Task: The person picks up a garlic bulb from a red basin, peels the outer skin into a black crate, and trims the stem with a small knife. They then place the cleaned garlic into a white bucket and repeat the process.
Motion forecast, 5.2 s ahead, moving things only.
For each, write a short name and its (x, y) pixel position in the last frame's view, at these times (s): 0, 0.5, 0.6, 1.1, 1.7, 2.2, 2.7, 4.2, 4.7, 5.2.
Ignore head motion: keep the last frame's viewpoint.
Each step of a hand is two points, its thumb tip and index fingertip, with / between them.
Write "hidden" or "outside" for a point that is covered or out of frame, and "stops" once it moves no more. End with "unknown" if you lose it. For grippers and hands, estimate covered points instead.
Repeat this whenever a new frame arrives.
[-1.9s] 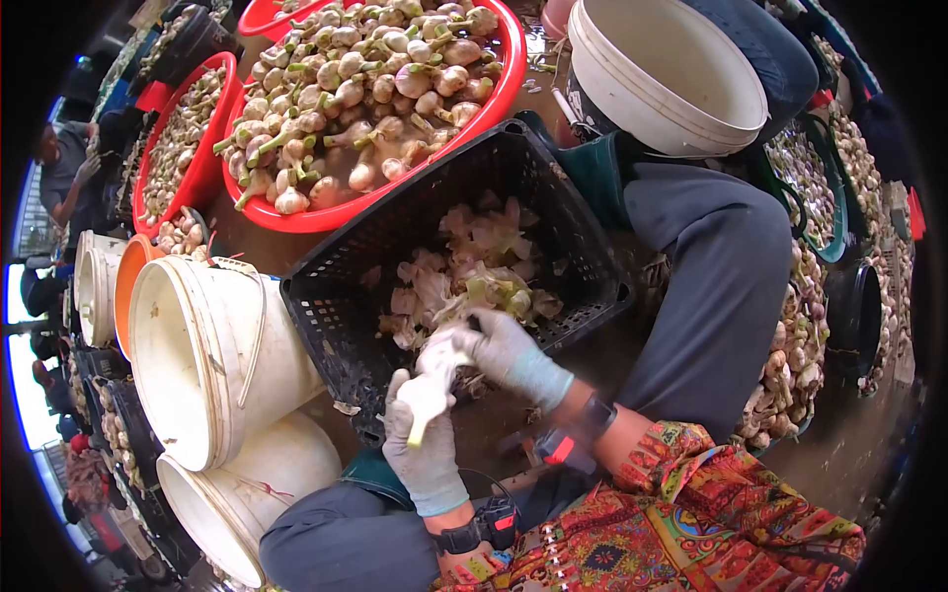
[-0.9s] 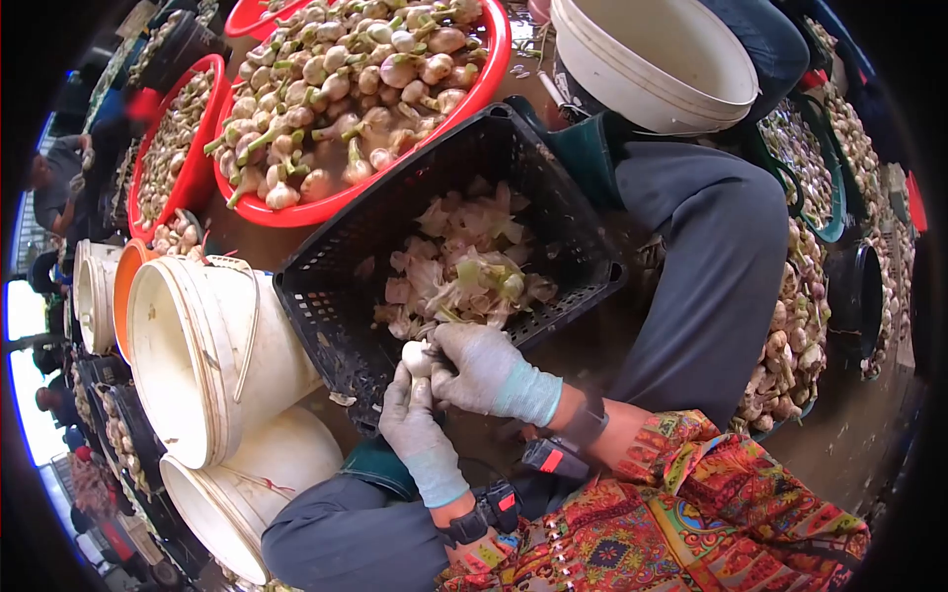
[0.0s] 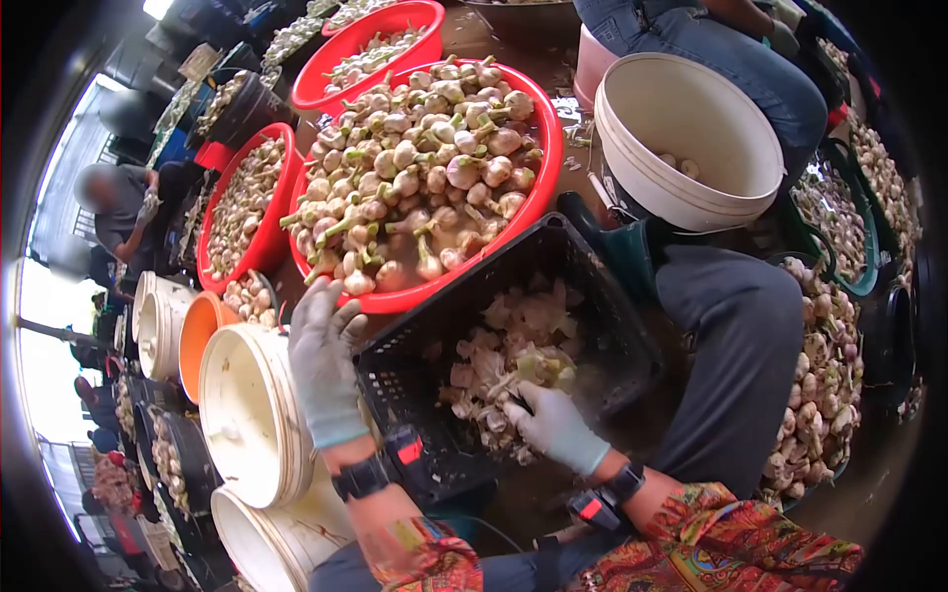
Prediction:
small knife: (517, 398) (530, 372) (529, 371) (482, 436) (507, 457) (498, 454) (488, 451) (524, 388) (486, 462) (488, 452)
purple-tinged garlic bulb: (391, 275) (408, 258) (416, 247) (471, 456) (482, 473) (472, 467) (453, 479) (460, 475) (470, 490) (456, 476)
left hand: (318, 295)/(325, 280) (407, 266)/(405, 254) (407, 248)/(408, 245) (436, 458)/(460, 441) (452, 462)/(481, 455) (475, 466)/(474, 449) (454, 480)/(437, 459) (423, 487)/(451, 453) (431, 488)/(462, 469) (421, 478)/(448, 454)
right hand: (508, 408)/(514, 402) (518, 376)/(525, 381) (515, 371)/(516, 370) (497, 462)/(478, 423) (507, 470)/(508, 452) (494, 446)/(494, 431) (474, 480)/(487, 449) (509, 394)/(517, 390) (475, 473)/(488, 463) (476, 471)/(471, 452)

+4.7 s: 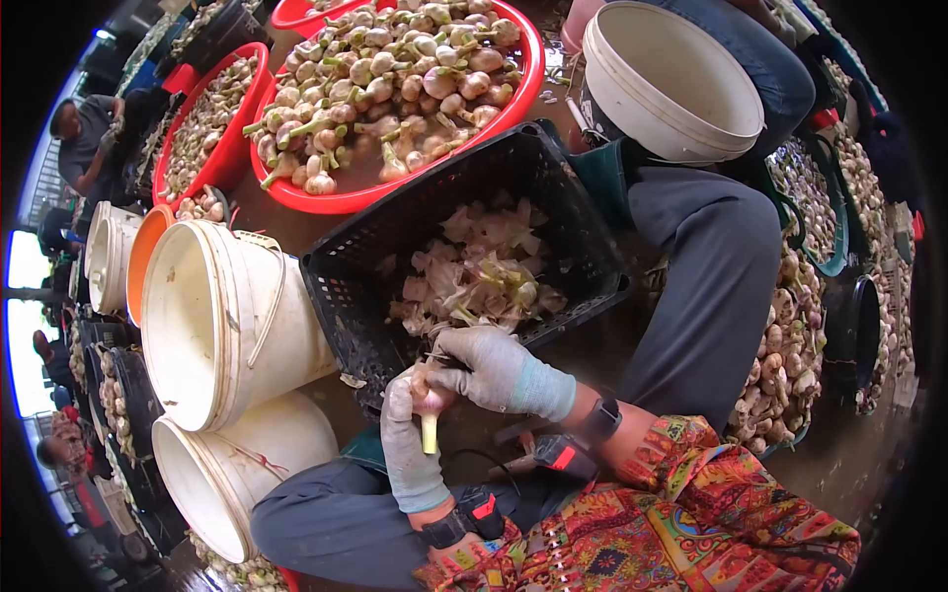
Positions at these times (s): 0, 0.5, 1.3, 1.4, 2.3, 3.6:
small knife: (444, 360) (447, 349) (437, 386) (435, 387) (474, 321) (425, 315)
purple-tinged garlic bulb: (427, 391) (410, 381) (411, 387) (411, 385) (273, 456) hidden
garlic bulb with green stem: (393, 169) (393, 169) (393, 169) (393, 169) (393, 169) (401, 347)
left hand: (381, 390)/(416, 373) (369, 384)/(400, 358) (364, 384)/(398, 372) (369, 382)/(392, 371) (247, 474)/(252, 431) (358, 334)/(398, 314)
right hand: (432, 372)/(446, 363) (434, 370)/(428, 349) (443, 392)/(439, 377) (446, 395)/(439, 374) (462, 330)/(465, 319) (452, 354)/(433, 305)

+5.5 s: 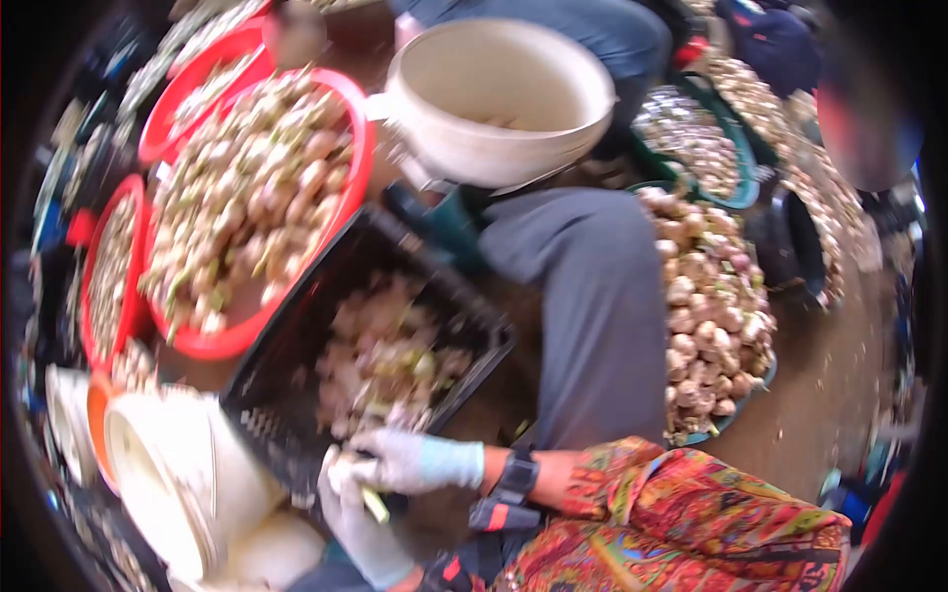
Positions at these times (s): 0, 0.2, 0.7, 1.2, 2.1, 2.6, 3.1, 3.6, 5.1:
small knife: (360, 453) (375, 389) (364, 441) (364, 424) (355, 422) (368, 418) (366, 407) (362, 451) (365, 448)
garlic bulb with green stem: (348, 474) (353, 469) (336, 482) (349, 466) (362, 467) (335, 462) (360, 449) (331, 468) (365, 473)
left hand: (329, 481)/(315, 470) (350, 484)/(334, 450) (325, 500)/(314, 468) (341, 473)/(326, 449) (367, 487)/(336, 462) (343, 481)/(328, 459) (359, 468)/(364, 446) (345, 488)/(350, 467) (367, 493)/(365, 470)
right hand: (347, 463)/(342, 456) (353, 414)/(350, 425) (352, 471)/(353, 443) (361, 444)/(361, 430) (335, 451)/(341, 442) (352, 445)/(350, 412) (354, 413)/(366, 409) (347, 478)/(339, 454) (350, 470)/(350, 451)

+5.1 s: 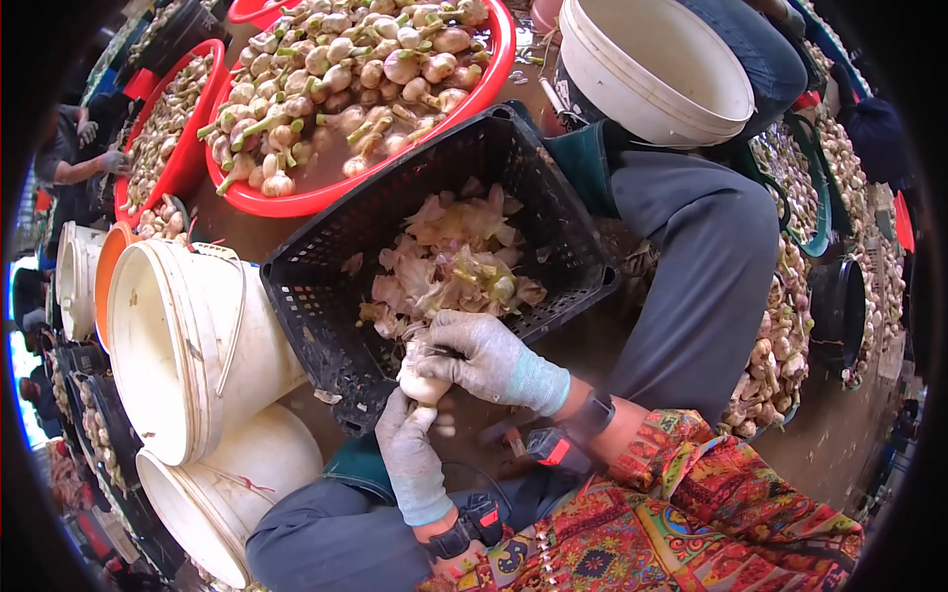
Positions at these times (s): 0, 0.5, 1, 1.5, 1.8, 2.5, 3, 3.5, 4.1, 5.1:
small knife: (444, 351) (478, 298) (459, 296) hidden hidden hidden hidden hidden (444, 298) (434, 338)
garlic bulb with green stem: (424, 380) (355, 377) hidden hidden hidden hidden hidden hidden hidden hidden
garlic bulb with green stem: (355, 166) (355, 166) (355, 166) (379, 146) (419, 329) (383, 415) (386, 430) (401, 420) (371, 394) (398, 369)
left hand: (424, 403)/(423, 378) (363, 407)/(352, 374) (333, 136)/(326, 128) (383, 137)/(376, 150) (385, 314)/(410, 320) (366, 377)/(408, 370) (359, 394)/(407, 391) (395, 408)/(397, 390) (345, 412)/(355, 375) (386, 385)/(387, 361)
right hand: (422, 371)/(422, 350) (453, 315)/(468, 309) (461, 308)/(458, 293) (482, 250)/(469, 238) (445, 355)/(417, 315) (399, 442)/(385, 422) (404, 443)/(408, 429) (414, 402)/(409, 390) (446, 317)/(446, 293) (427, 358)/(432, 340)

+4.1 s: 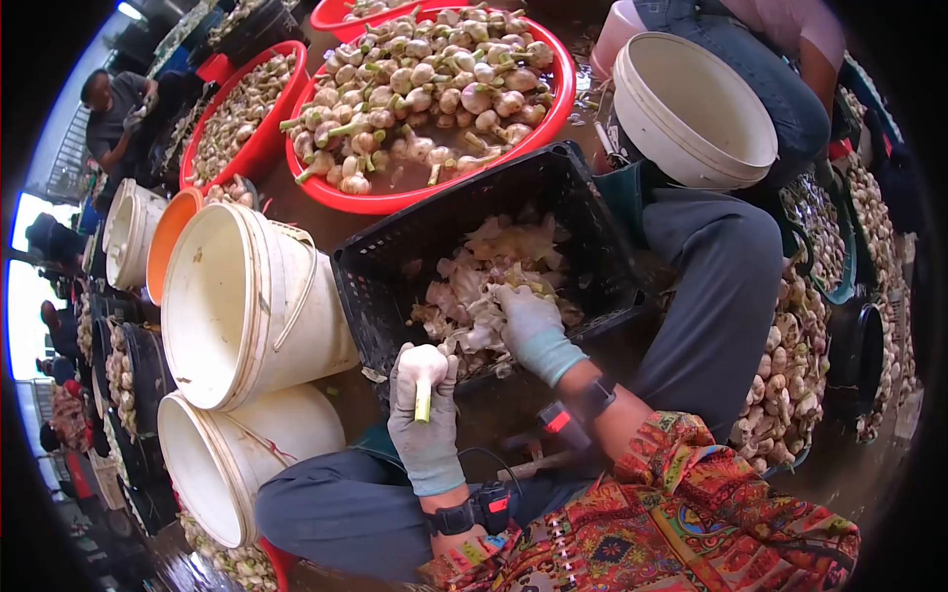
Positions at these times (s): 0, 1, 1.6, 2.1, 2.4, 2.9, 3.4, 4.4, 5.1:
small knife: (496, 300) (484, 330) (502, 325) (519, 310) (507, 317) (517, 281) (518, 273) (471, 358) (473, 377)
garlic bulb with green stem: (424, 366) (448, 352) (433, 355) (396, 353) (162, 287) hidden hidden hidden hidden
garlic bulb with green stem: hidden hidden hidden hidden hidden (423, 180) (432, 284) (440, 378) (436, 387)
left hand: (398, 375)/(412, 348) (439, 358)/(441, 342) (432, 372)/(438, 354) (402, 373)/(403, 353) (168, 327)/(186, 270) (441, 176)/(431, 171) (400, 269)/(435, 258) (414, 376)/(439, 356) (407, 385)/(432, 365)
right hand: (495, 316)/(498, 297) (476, 345)/(482, 333) (471, 345)/(485, 317) (502, 317)/(516, 313) (492, 318)/(493, 313) (510, 281)/(509, 287) (523, 300)/(512, 261) (479, 362)/(470, 373) (471, 383)/(473, 364)

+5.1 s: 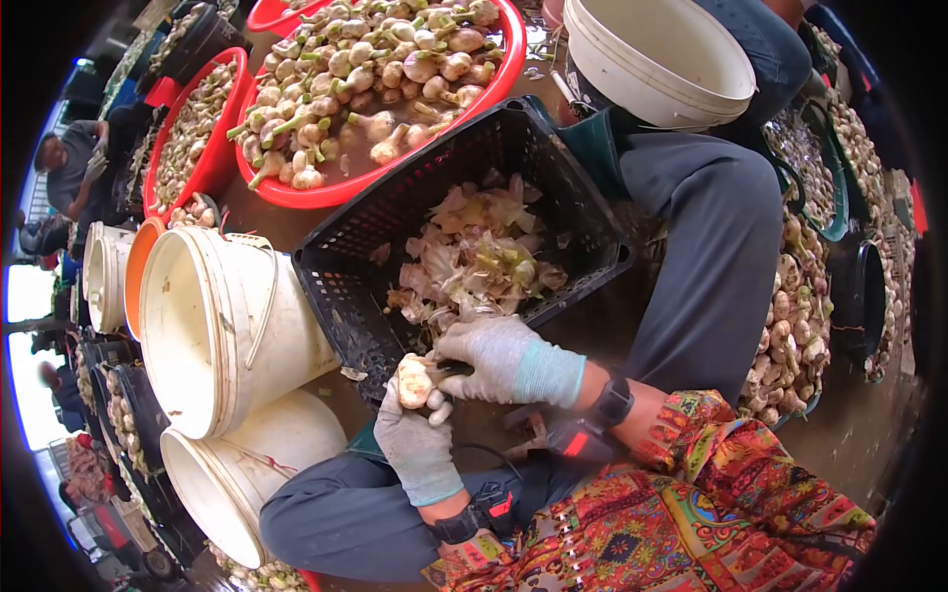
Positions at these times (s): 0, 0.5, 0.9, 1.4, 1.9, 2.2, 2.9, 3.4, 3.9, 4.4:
small knife: (449, 366) (459, 324) (456, 299) (446, 346) (454, 324) (479, 280) (448, 325) (445, 328) (457, 313) (492, 267)
garlic bulb with green stem: (413, 380) (426, 367) (419, 368) (410, 360) (425, 339) (415, 345) (419, 326) (411, 333) (415, 331) (423, 335)
left hand: (382, 384)/(406, 358) (407, 371)/(413, 348) (389, 378)/(403, 347) (398, 375)/(392, 349) (421, 367)/(415, 348) (417, 378)/(409, 354) (437, 356)/(411, 338) (434, 364)/(407, 347) (431, 360)/(423, 338) (419, 378)/(431, 355)
right hand: (447, 373)/(448, 351) (438, 347)/(439, 351) (462, 311)/(467, 297) (432, 364)/(444, 352) (443, 335)/(443, 331) (450, 290)/(454, 290) (446, 335)/(453, 321) (437, 341)/(453, 330) (450, 323)/(464, 312) (478, 274)/(491, 268)

